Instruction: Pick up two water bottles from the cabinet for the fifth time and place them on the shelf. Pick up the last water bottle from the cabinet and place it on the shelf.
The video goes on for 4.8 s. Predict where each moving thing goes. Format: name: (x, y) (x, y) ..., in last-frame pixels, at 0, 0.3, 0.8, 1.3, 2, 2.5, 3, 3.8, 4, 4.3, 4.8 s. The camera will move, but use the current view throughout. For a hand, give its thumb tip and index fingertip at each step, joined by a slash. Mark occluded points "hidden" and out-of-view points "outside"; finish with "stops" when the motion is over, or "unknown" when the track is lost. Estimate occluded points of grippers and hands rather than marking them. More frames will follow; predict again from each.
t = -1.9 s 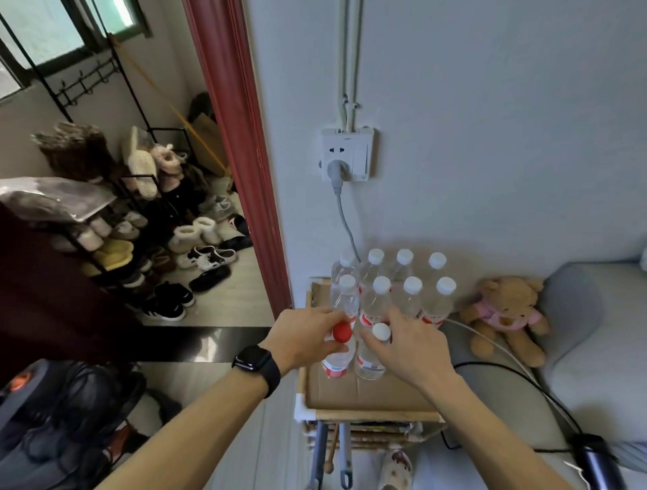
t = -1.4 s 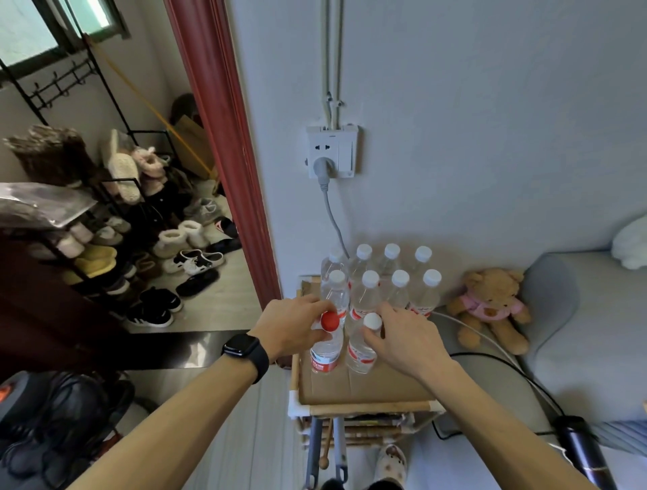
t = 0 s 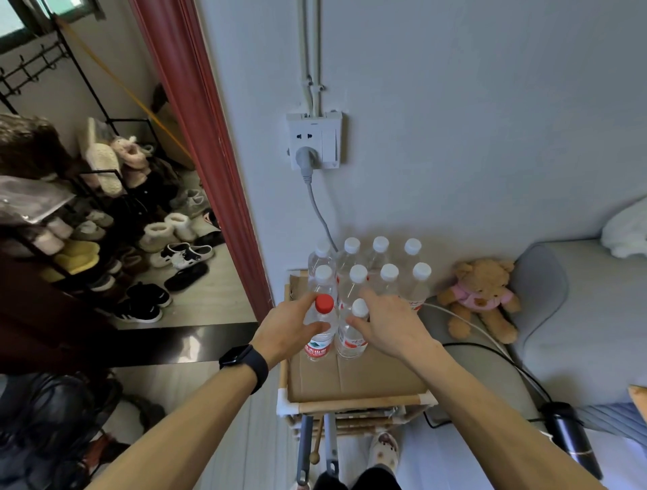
white-capped water bottle: (355, 331) (353, 331) (355, 330) (356, 331) (361, 334) (376, 370) hidden hidden hidden hidden hidden
left hand: (328, 320)/(323, 297) (330, 314)/(324, 295) (333, 312)/(325, 294) (330, 325)/(323, 295) (299, 343)/(293, 326) outside unknown
right hand: (347, 311)/(359, 277) (346, 310)/(359, 289) (350, 310)/(362, 283) (349, 320)/(362, 287) (360, 323)/(370, 307) outside unknown

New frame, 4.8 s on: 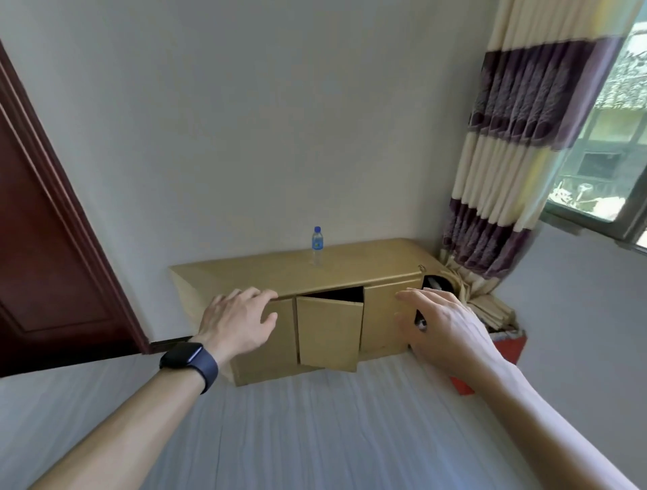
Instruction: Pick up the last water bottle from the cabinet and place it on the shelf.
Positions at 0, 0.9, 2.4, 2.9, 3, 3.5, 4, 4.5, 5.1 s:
blue-capped water bottle: (317, 243) (317, 243) (314, 243) (337, 249) (345, 252) (371, 348) outside hidden hidden
left hand: (277, 310)/(277, 290) (275, 237)/(276, 233) (292, 273)/(294, 267) (318, 261)/(325, 263) (335, 258)/(342, 261) (405, 314)/(426, 323) outside unknown
right hand: (400, 314)/(397, 294) (321, 222)/(321, 217) (314, 234)/(318, 235) (339, 240)/(340, 237) (348, 242)/(347, 238) (380, 318)/(377, 322) unknown

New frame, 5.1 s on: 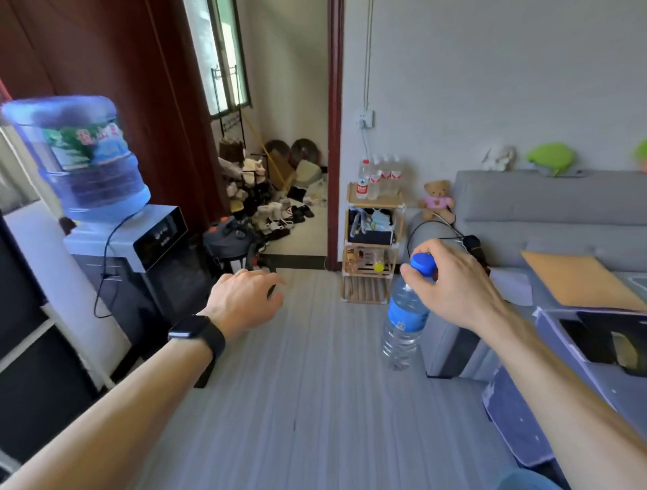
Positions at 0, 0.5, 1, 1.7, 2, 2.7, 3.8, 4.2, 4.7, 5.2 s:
blue-capped water bottle: (407, 314) (404, 225) (415, 181) (400, 164) (390, 165) stops
left hand: (282, 287)/(286, 277) (332, 215)/(332, 213) (362, 179)/(363, 180) (365, 156)/(364, 156) (374, 150)/(375, 146) (379, 156)/(376, 152) stops
right hand: (404, 268)/(419, 262) (402, 204)/(411, 201) (416, 169)/(423, 169) (400, 157)/(404, 156) (389, 160)/(395, 161) (383, 158)/(388, 162) (382, 159)/(389, 162) (383, 159)/(388, 162) (385, 162)/(389, 164) (386, 156)/(389, 162)

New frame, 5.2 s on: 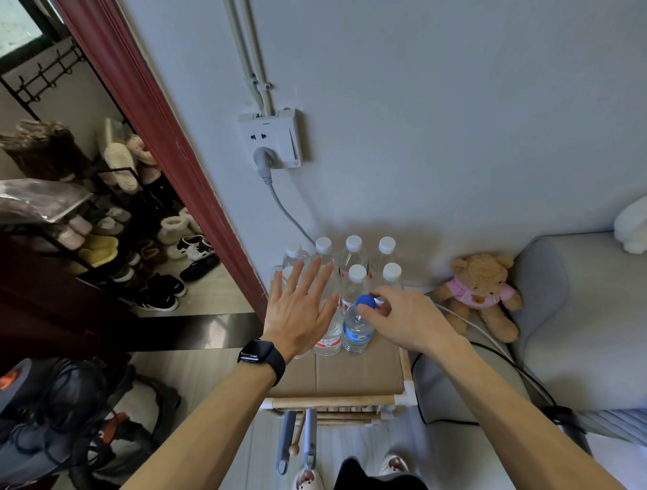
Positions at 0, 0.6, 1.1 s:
right hand: (358, 303)/(368, 299) (350, 310)/(368, 306) (354, 304)/(354, 281)

